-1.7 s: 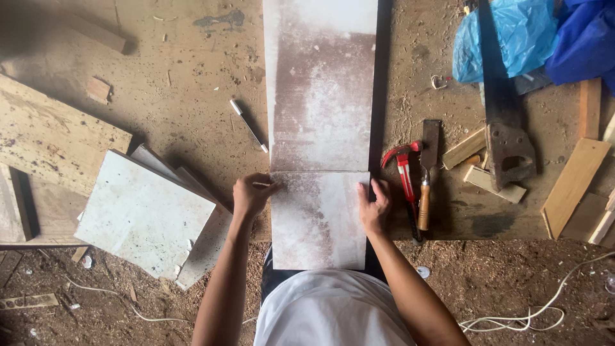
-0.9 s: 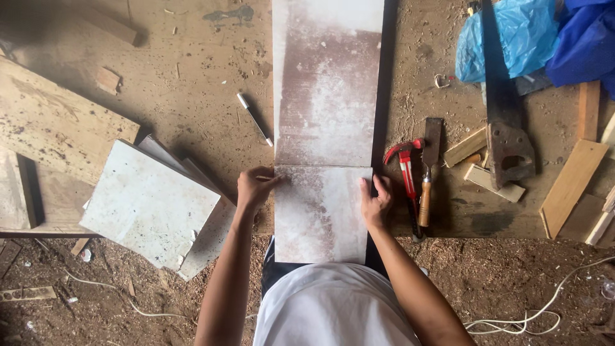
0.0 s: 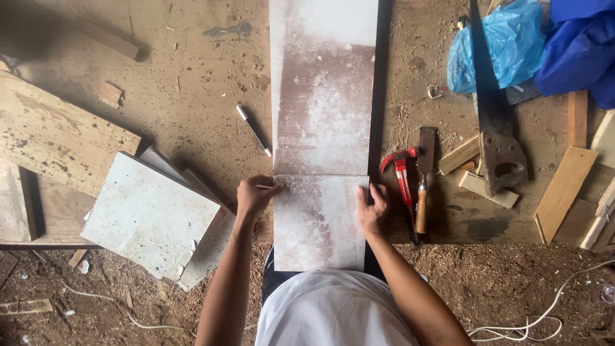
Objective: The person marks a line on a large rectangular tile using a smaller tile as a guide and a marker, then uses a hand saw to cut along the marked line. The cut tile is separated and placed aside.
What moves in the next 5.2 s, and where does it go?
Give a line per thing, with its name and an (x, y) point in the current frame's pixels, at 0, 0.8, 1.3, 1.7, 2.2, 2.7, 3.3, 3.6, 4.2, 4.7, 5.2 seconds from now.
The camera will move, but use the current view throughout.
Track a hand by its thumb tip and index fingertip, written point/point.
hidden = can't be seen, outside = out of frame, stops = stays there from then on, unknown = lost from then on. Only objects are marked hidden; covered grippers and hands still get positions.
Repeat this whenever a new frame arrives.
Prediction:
small square white-brown tile: (320, 223) (321, 210) (250, 230) (141, 249) (136, 247) (156, 235) stops
long white-brown rectangular tile: (323, 99) (323, 99) (323, 99) (323, 99) (323, 99) (323, 99) (323, 99) (323, 99) (323, 99) (323, 99) (328, 71)
hand saw with wooden handle: (493, 111) (493, 111) (493, 111) (493, 111) (493, 111) (493, 111) (493, 111) (493, 111) (508, 110) (403, 180) (351, 208)
short pencil stub: (264, 186) (245, 175) stops
left hand: (284, 187)/(273, 182) (286, 211)/(279, 206) (201, 240)/(196, 229) (129, 266)/(106, 263) (163, 253)/(131, 252) (289, 249)/(288, 243) (430, 205)/(430, 199) (470, 194)/(465, 186) (458, 189)/(452, 183) (334, 241)/(313, 255) (310, 231)/(305, 224)
right hand: (359, 188)/(368, 183) (364, 191)/(369, 197) (298, 198)/(309, 191) (177, 222)/(175, 189) (199, 229)/(186, 200) (322, 234)/(325, 219) (451, 198)/(458, 185) (475, 183)/(498, 162) (492, 172)/(496, 162) (437, 228)/(435, 221) (391, 251)/(389, 245)

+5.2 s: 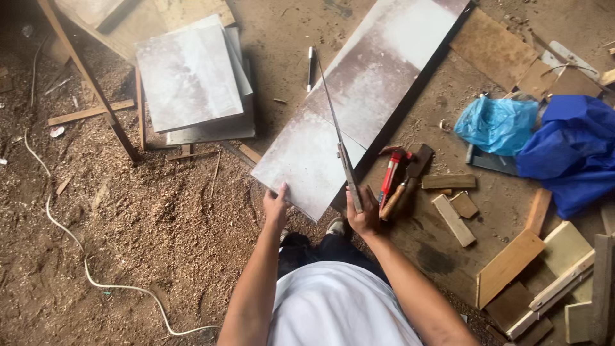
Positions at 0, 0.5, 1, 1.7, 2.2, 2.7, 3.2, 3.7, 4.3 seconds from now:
long white-brown rectangular tile: (363, 96) (345, 113) (331, 137) stops
hand saw with wooden handle: (340, 142) (322, 145) (313, 179) (296, 195) (295, 192) (293, 191) (288, 189) (280, 187) (286, 196)
left hand: (284, 184)/(282, 184) (258, 221)/(258, 223) (255, 266)/(256, 269) (257, 257)/(248, 264) (264, 257)/(256, 262) stops
right hand: (349, 191)/(349, 187) (338, 193)/(338, 191) (349, 214)/(349, 213) (329, 228)/(333, 229) (331, 216)/(336, 219) (328, 217)/(332, 220) (319, 216)/(326, 219) (310, 211)/(315, 214) (300, 217)/(304, 217)

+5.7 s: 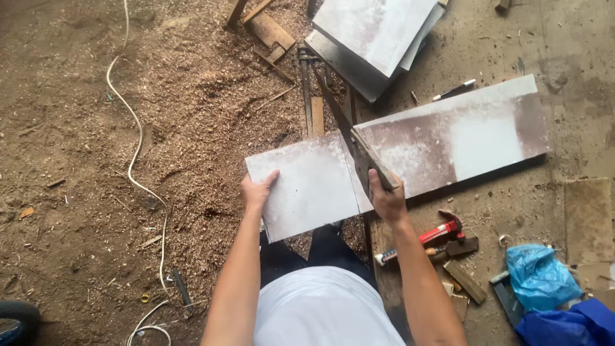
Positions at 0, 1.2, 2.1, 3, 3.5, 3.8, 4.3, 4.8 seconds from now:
hand saw with wooden handle: (353, 135) (344, 127) (346, 123) (350, 131) (351, 138) (355, 156) (347, 126) (350, 140)
right hand: (370, 167)/(365, 176) (357, 144)/(360, 165) (352, 144)/(353, 158) (363, 154)/(363, 172) (361, 173)/(358, 186) (369, 195)/(366, 210) (358, 158)/(355, 174) (363, 169)/(358, 182)

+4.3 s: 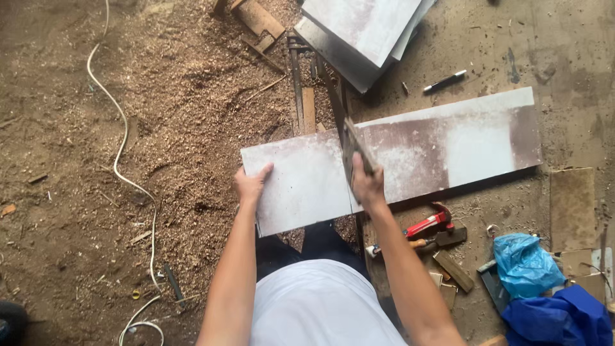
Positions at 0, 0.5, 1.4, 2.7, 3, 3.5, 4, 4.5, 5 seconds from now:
hand saw with wooden handle: (345, 125) (348, 139) (347, 118) (346, 141) (344, 119) (355, 146) (353, 152) (361, 164) (368, 167)
left hand: (272, 167)/(258, 168) (272, 167)/(259, 167) (272, 167)/(258, 168) (271, 167)/(258, 166) (270, 168)/(258, 169) (270, 167)/(258, 166) (271, 164)/(256, 164) (270, 164)/(256, 163) (281, 185)/(270, 183)
right hand: (356, 158)/(352, 173) (361, 169)/(355, 182) (359, 142)/(359, 160) (363, 173)/(361, 188) (360, 134)/(360, 155) (377, 174)/(375, 198) (363, 186)/(359, 198) (376, 200)/(373, 219) (386, 197)/(386, 217)

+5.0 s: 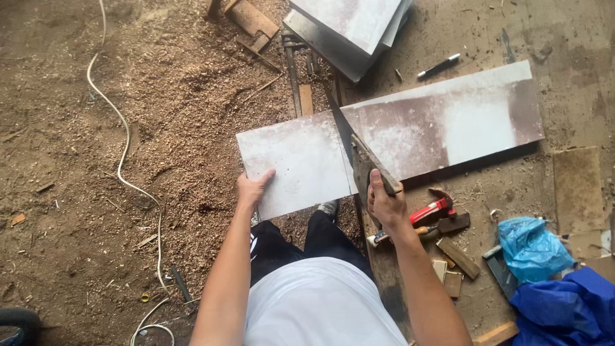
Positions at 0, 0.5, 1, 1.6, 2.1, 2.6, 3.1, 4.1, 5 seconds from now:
long white-brown rectangular tile: (394, 137) (400, 141) (397, 143) (396, 140) (393, 138) (396, 147) (392, 141) (398, 148) (407, 147)
hand saw with wooden handle: (353, 142) (355, 147) (343, 107) (351, 136) (347, 160) (344, 115) (347, 148) (346, 118) (362, 113)
right hand: (372, 172)/(373, 192) (364, 173)/(359, 189) (348, 128)/(351, 148) (364, 166)/(366, 184) (355, 202)/(356, 219) (352, 136)/(350, 151) (358, 181)/(352, 193) (348, 132)/(343, 150) (363, 133)/(363, 150)

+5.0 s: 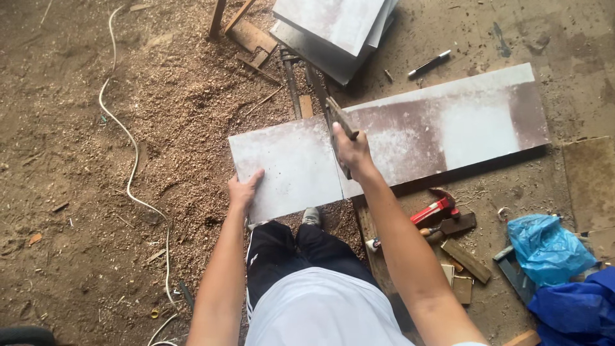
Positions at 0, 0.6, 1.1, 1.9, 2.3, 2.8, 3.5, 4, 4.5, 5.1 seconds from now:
hand saw with wooden handle: (332, 111) (332, 107) (343, 148) (341, 140) (333, 117) (335, 136) (335, 147) (335, 154) (329, 115) (333, 138)
right hand: (336, 130)/(337, 148) (340, 126)/(339, 138) (359, 182)/(352, 194) (355, 175)/(352, 190) (341, 143)/(340, 157) (338, 161)/(338, 177) (339, 184)/(341, 204) (344, 195)/(346, 211) (324, 130)/(328, 146) (330, 157)/(331, 170)

